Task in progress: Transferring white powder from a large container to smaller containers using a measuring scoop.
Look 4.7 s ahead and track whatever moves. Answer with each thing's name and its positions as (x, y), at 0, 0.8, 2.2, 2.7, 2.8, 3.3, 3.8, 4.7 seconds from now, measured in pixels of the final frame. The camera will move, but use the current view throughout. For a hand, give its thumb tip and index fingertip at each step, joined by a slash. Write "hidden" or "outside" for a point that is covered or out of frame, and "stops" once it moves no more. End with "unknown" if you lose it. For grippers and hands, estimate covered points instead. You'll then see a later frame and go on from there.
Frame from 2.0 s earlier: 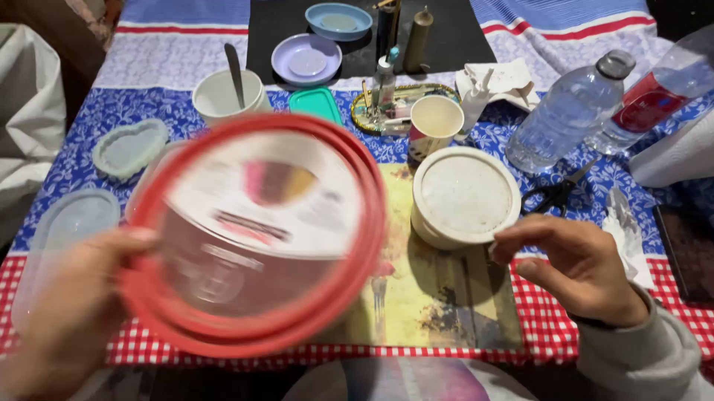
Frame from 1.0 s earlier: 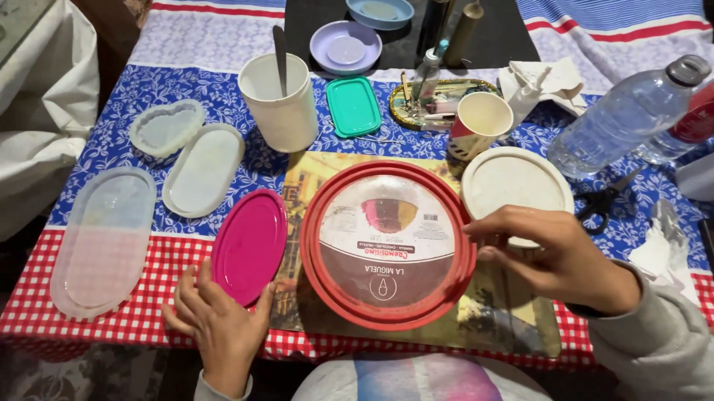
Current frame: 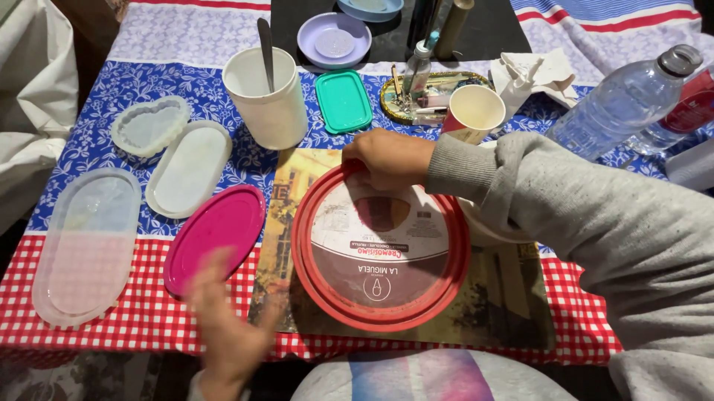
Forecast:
round red lid with label: (379, 246) (379, 243) (404, 173) (574, 248) (597, 258) (683, 295) (638, 283) (522, 267)
left hand: (280, 297)/(219, 252) (355, 312)/(287, 235) (346, 302)/(277, 233) (297, 254)/(284, 221) (281, 238)/(293, 222) (267, 226)/(292, 211) (280, 235)/(290, 217) (249, 264)/(269, 243)
right hand: (355, 186)/(348, 170) (351, 172)/(339, 164) (411, 72)/(390, 67) unknown

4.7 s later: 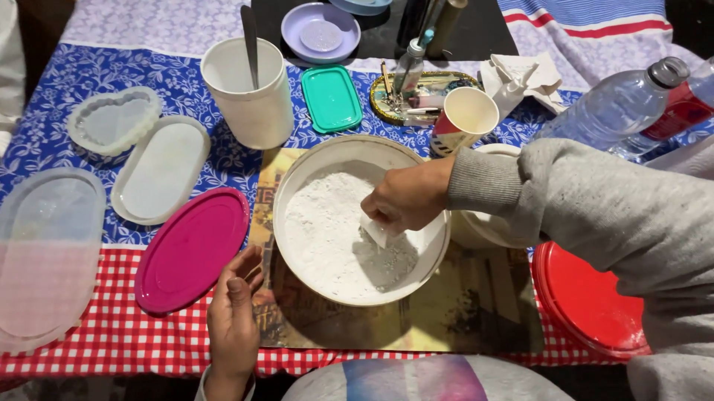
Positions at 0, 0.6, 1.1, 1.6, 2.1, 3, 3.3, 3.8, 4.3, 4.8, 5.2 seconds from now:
large white powder tub: (359, 222) (359, 222) (359, 222) (353, 219) (355, 216) (356, 216) (353, 214) (362, 215) (379, 224) stops
small white scoop cup: (376, 228) (377, 232) (374, 217) (317, 197) (321, 240) (332, 236) (331, 259) (334, 252) (390, 206) (403, 181) (407, 156)
tall white plastic container: (248, 94) (248, 94) (248, 94) (248, 94) (248, 94) (248, 94) (248, 94) (248, 94) (248, 94) (251, 77) (236, 72)
metal spoon: (250, 47) (250, 47) (250, 47) (250, 47) (250, 47) (250, 47) (250, 47) (250, 47) (250, 47) (251, 30) (264, 35)
left hand: (232, 276)/(251, 250) (240, 274)/(262, 250) (292, 287)/(262, 240) (368, 303)/(269, 232) (367, 303)/(267, 229) (366, 303)/(268, 229) (365, 303)/(265, 227) (366, 303)/(269, 226) (273, 191)/(209, 128) (278, 99)/(227, 64) (280, 120)/(201, 75)
right hand: (391, 233)/(390, 223) (397, 251)/(368, 217) (386, 241)/(390, 209) (330, 216)/(339, 186) (333, 264)/(344, 230) (336, 257)/(362, 226) (344, 272)/(361, 238) (351, 245)/(370, 240) (410, 200)/(414, 213) (427, 172)/(424, 186) (439, 146)/(436, 165)

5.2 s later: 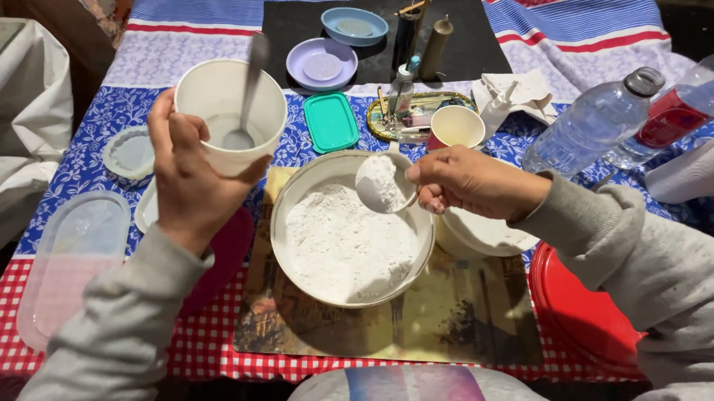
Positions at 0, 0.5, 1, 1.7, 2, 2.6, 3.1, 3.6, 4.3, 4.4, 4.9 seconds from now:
small white scoop cup: (386, 182) (333, 141) (289, 193) (297, 116) (356, 128) (333, 247) (340, 299) (349, 250) (307, 228) (305, 254) (323, 283)
tall white plastic container: (231, 117) (263, 195) (297, 216) (278, 218) (198, 246) (183, 254) (186, 257) (192, 259) (190, 278) stops
metal spoon: (251, 87) (291, 195) (309, 195) (335, 196) (252, 191) (239, 201) (240, 203) (249, 204) (243, 227) (238, 234) (240, 228)
left hand: (270, 155)/(199, 122) (295, 242)/(214, 168) (335, 267)/(246, 176) (318, 268)/(221, 194) (247, 290)/(124, 237) (231, 304)/(94, 261) (234, 305)/(100, 260) (241, 297)/(112, 253) (238, 315)/(114, 276) (234, 323)/(115, 287) (238, 321)/(117, 292)
right hand: (415, 171)/(415, 189) (368, 119)/(368, 159) (320, 226)/(297, 150) (338, 122)/(352, 101) (378, 120)/(386, 127) (347, 256)/(348, 218) (349, 304)/(358, 275) (364, 235)/(373, 251) (312, 245)/(335, 219) (312, 268)/(324, 235) (336, 272)/(363, 272)

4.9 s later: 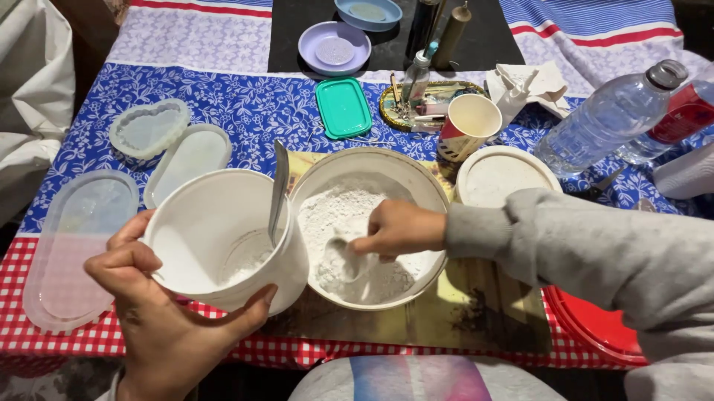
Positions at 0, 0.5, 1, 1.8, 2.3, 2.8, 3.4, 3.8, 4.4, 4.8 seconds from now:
small white scoop cup: (340, 262) (406, 199) (332, 178) (376, 137) (460, 182) (460, 185) (331, 199) (331, 263) (356, 234) (335, 116)
tall white plastic container: (228, 243) (258, 220) (330, 214) (343, 213) (251, 125) (259, 108) (282, 130) stops
metal spoon: (278, 194) hidden (441, 197) (446, 213) (278, 57) (255, 52) (287, 92) (274, 81) stops
left hand: (266, 290)/(153, 253) (300, 276)/(194, 212) (370, 259)/(275, 171) (372, 261)/(281, 186) (274, 146)/(184, 106) (278, 116)/(211, 98) (293, 161)/(243, 128) (274, 245)/(244, 211) (258, 265)/(251, 228) (243, 261)/(243, 231)
right hand: (354, 251)/(379, 253) (434, 182)/(429, 201) (354, 218)/(370, 141) (411, 163)/(421, 111) (493, 178)/(475, 189) (490, 182)/(476, 194) (340, 212)/(353, 182) (347, 285)/(344, 246) (370, 223)/(382, 236) (361, 102)/(364, 132)

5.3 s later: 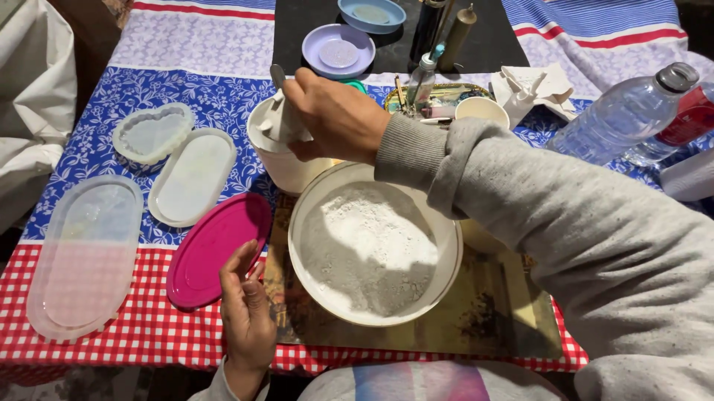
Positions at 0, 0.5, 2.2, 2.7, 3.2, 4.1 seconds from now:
round red lid with label: (623, 338) (623, 338) (662, 308) outside (359, 222) (372, 234)
small white scoop cup: (284, 118) (303, 96) hidden hidden outside (654, 237)
left hand: (249, 279)/(248, 246) (253, 276)/(254, 244) (674, 365)/(664, 358) outside (306, 226)/(311, 217) (321, 232)/(307, 237)
right hand: (294, 157)/(295, 93) (313, 94)/(345, 104) unknown

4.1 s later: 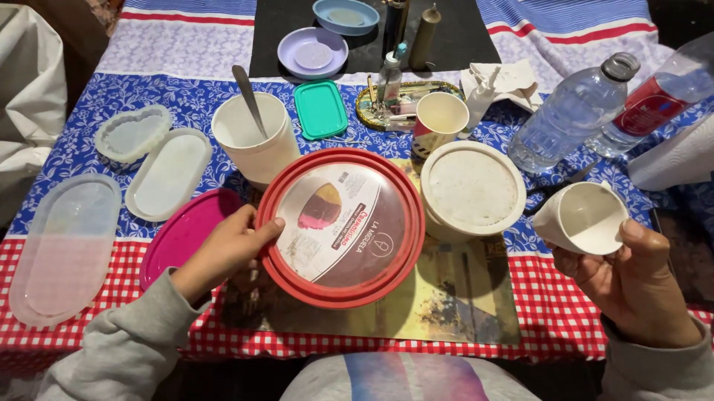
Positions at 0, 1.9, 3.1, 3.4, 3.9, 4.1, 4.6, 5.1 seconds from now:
large white powder tub: (340, 232) (194, 38) stops
round red lid with label: (339, 226) (186, 14) stops
small white scoop cup: (582, 219) (582, 190) (487, 195) (470, 190) (464, 169) hidden hidden hidden
small white lidded tub: (471, 190) (471, 190) (367, 222) (366, 219) (361, 216) (364, 220) (367, 224) (368, 225)
right hand: (629, 219)/(596, 241) (614, 191)/(580, 185) (514, 190)/(508, 205) (493, 186)/(486, 205) (349, 206)/(350, 179) (314, 214)/(312, 196) (315, 215)/(308, 207) (334, 188)/(331, 183)

